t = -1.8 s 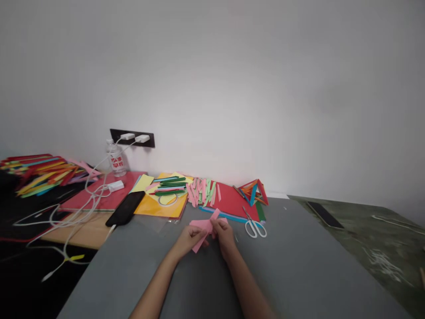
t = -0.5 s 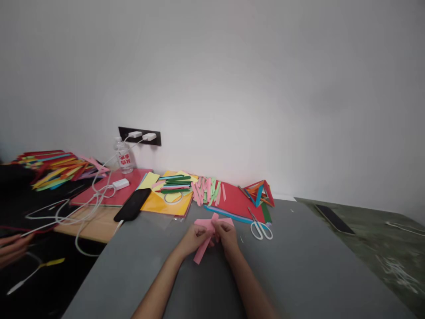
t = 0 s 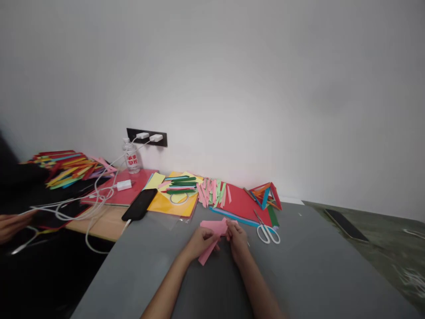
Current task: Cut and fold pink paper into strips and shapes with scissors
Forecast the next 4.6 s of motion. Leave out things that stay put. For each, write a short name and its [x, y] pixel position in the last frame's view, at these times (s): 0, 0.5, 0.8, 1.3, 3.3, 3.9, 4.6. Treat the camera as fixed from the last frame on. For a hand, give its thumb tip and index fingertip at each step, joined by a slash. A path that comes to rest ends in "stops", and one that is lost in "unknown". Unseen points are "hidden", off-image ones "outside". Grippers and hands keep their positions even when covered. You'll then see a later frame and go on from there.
folded pink paper strips: [215, 229] [215, 228] [216, 227] [216, 228] [216, 228] [221, 228] [224, 227]
left hand: [219, 235]/[220, 245] [218, 233]/[220, 244] [217, 231]/[220, 240] [218, 233]/[219, 242] [219, 234]/[218, 244] [215, 230]/[216, 237] [208, 221]/[213, 219]
right hand: [228, 221]/[230, 233] [229, 221]/[227, 232] [219, 226]/[222, 238] [228, 222]/[227, 235] [227, 221]/[228, 234] [238, 219]/[237, 230] [243, 220]/[238, 225]

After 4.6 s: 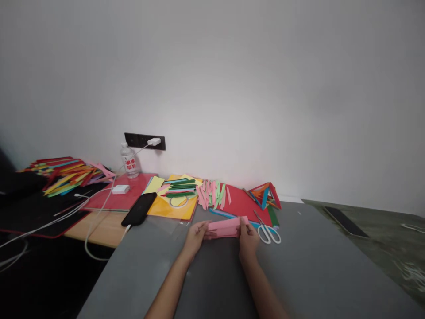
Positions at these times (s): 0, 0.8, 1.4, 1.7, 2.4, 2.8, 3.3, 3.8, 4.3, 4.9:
right hand: [243, 220]/[239, 226] [219, 229]/[217, 224] [215, 233]/[213, 234] [215, 234]/[211, 236] [214, 230]/[213, 231] [217, 228]/[217, 231] [218, 228]/[219, 231] [220, 228]/[224, 233] [215, 228]/[219, 238] [219, 226]/[219, 236]

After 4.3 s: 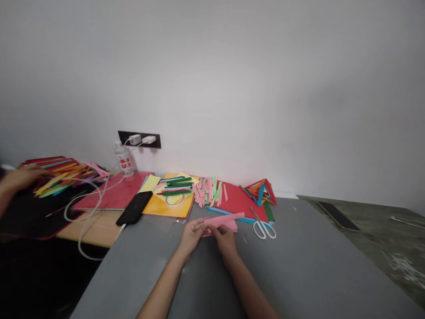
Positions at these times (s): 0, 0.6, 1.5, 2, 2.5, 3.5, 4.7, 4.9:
left hand: [208, 225]/[209, 220] [208, 225]/[209, 219] [210, 227]/[211, 222] [210, 227]/[209, 223] [208, 224]/[209, 224] [208, 223]/[211, 224] [210, 225]/[211, 230] [210, 225]/[211, 230]
right hand: [211, 225]/[215, 235] [215, 224]/[216, 234] [213, 227]/[212, 226] [212, 228]/[210, 226] [211, 229]/[208, 226] [214, 224]/[215, 230] [218, 222]/[221, 234] [214, 224]/[215, 236]

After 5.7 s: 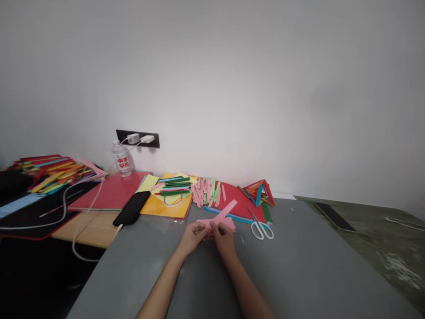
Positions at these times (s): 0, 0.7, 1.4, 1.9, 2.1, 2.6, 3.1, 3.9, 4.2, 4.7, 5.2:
folded pink paper strips: [216, 222] [215, 225] [215, 226] [212, 223] [209, 223] [210, 224] [207, 225] [210, 225] [209, 225] [211, 223] [210, 226]
left hand: [211, 228]/[210, 235] [207, 223]/[208, 228] [203, 220]/[207, 226] [205, 222]/[208, 227] [208, 225]/[210, 225] [208, 225]/[209, 227] [204, 222]/[204, 223] [207, 227]/[207, 231] [207, 227]/[208, 229] [206, 225]/[209, 226] [200, 219]/[203, 220]
right hand: [214, 223]/[214, 235] [218, 222]/[215, 222] [237, 220]/[230, 217] [210, 228]/[208, 220] [210, 227]/[208, 219] [213, 225]/[210, 224] [208, 228]/[207, 231] [210, 230]/[208, 230] [210, 230]/[207, 230] [209, 233]/[203, 229] [201, 245]/[202, 246]

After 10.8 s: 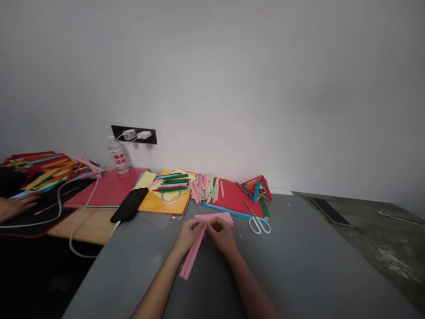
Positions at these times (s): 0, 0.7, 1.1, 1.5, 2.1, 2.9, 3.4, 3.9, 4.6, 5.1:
folded pink paper strips: [206, 221] [211, 221] [216, 220] [210, 220] stops
left hand: [206, 222]/[209, 226] [211, 230]/[210, 225] [205, 220]/[208, 222] [205, 220]/[209, 224] [205, 219]/[209, 218] [209, 224]/[214, 220] [208, 222]/[212, 218] stops
right hand: [208, 224]/[209, 229] [223, 216]/[221, 220] [238, 215]/[237, 214] [209, 225]/[207, 219] [206, 225]/[204, 225] [210, 222]/[212, 224] [212, 221]/[212, 223] [211, 221]/[213, 224] [209, 222]/[211, 226] [209, 223]/[212, 230]

